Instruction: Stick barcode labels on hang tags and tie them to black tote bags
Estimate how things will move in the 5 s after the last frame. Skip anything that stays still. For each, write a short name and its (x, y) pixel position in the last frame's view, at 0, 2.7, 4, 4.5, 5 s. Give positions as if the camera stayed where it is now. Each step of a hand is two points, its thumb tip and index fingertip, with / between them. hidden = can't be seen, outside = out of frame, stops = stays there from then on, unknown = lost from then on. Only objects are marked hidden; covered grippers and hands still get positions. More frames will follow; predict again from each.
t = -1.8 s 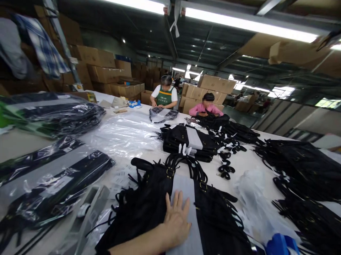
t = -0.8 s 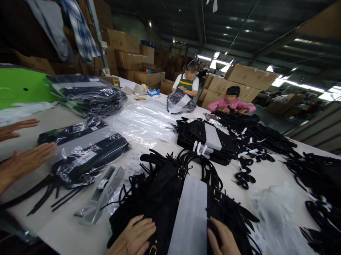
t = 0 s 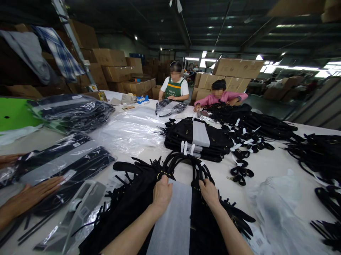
left hand: (169, 185)/(170, 183) (114, 162)/(114, 166) (109, 176)/(108, 179) (89, 173)/(91, 176) (77, 179)/(82, 181)
right hand: (199, 179)/(200, 185) (116, 177)/(120, 179) (113, 178)/(113, 181) (120, 179)/(116, 182) (121, 177)/(121, 177)

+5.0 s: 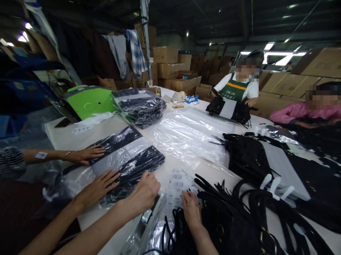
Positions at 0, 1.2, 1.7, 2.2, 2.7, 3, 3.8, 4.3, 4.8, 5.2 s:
left hand: (152, 189)/(156, 193) (151, 199)/(152, 207) (154, 201)/(155, 208) (159, 223)/(161, 232) unknown
right hand: (184, 196)/(181, 193) (183, 196)/(181, 202) (188, 197)/(184, 200) (194, 206)/(180, 201) outside outside outside outside outside outside

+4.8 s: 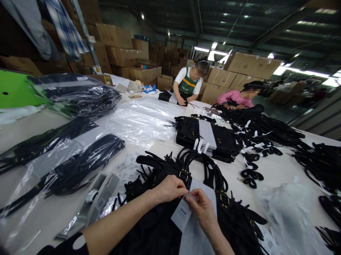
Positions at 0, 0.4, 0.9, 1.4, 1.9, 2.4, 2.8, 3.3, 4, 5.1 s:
left hand: (185, 191)/(186, 196) (182, 191)/(185, 195) (178, 189)/(183, 188) (177, 187)/(182, 189) (178, 188)/(181, 191) (180, 188)/(180, 192) (182, 187)/(181, 192) (182, 188)/(181, 193) (180, 188)/(180, 193) (189, 202)/(190, 187)
right hand: (186, 196)/(190, 198) (188, 194)/(187, 193) (189, 188)/(188, 191) (188, 190)/(187, 189) (183, 190)/(182, 191) (183, 189)/(183, 193) (187, 188)/(185, 193) (185, 188)/(184, 193) (184, 189)/(182, 193) (228, 226)/(224, 227)

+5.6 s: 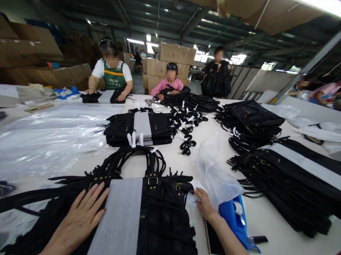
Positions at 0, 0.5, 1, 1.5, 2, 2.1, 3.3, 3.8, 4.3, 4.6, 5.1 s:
small white barcode tag with string: (196, 188) (197, 188) (202, 194) (145, 209) (119, 225) (121, 223) (100, 232) (101, 231) (91, 226) (92, 225) (91, 230)
left hand: (105, 209)/(110, 192) (105, 208)/(110, 191) (105, 207)/(110, 190) (126, 214)/(131, 195) (120, 205)/(118, 218) (110, 205)/(114, 211) (93, 184)/(96, 183) (100, 182)/(102, 180) (96, 187)/(100, 185) (97, 186)/(97, 185) (94, 184)/(91, 185)
right hand: (199, 201)/(192, 193) (195, 189)/(197, 194) (208, 182)/(205, 186) (142, 184)/(142, 191) (114, 190)/(118, 186) (105, 212)/(111, 190) (96, 186)/(100, 195) (100, 184)/(104, 189) (99, 182)/(101, 188) (96, 184)/(103, 188) (92, 188)/(101, 189)

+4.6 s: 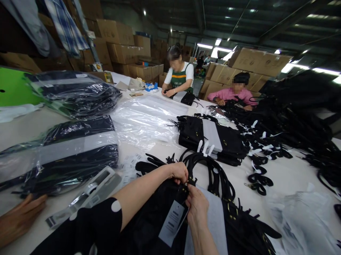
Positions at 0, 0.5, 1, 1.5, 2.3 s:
small white barcode tag with string: (183, 220) (184, 226) (184, 213) (188, 216) (187, 217)
left hand: (183, 183)/(186, 183) (183, 180)/(184, 181) (179, 170)/(178, 168) (179, 177)/(180, 173) (180, 180)/(182, 180)
right hand: (189, 183)/(191, 189) (189, 187)/(190, 189) (184, 189)/(188, 186) (187, 190)/(190, 187) (183, 179)/(181, 180)

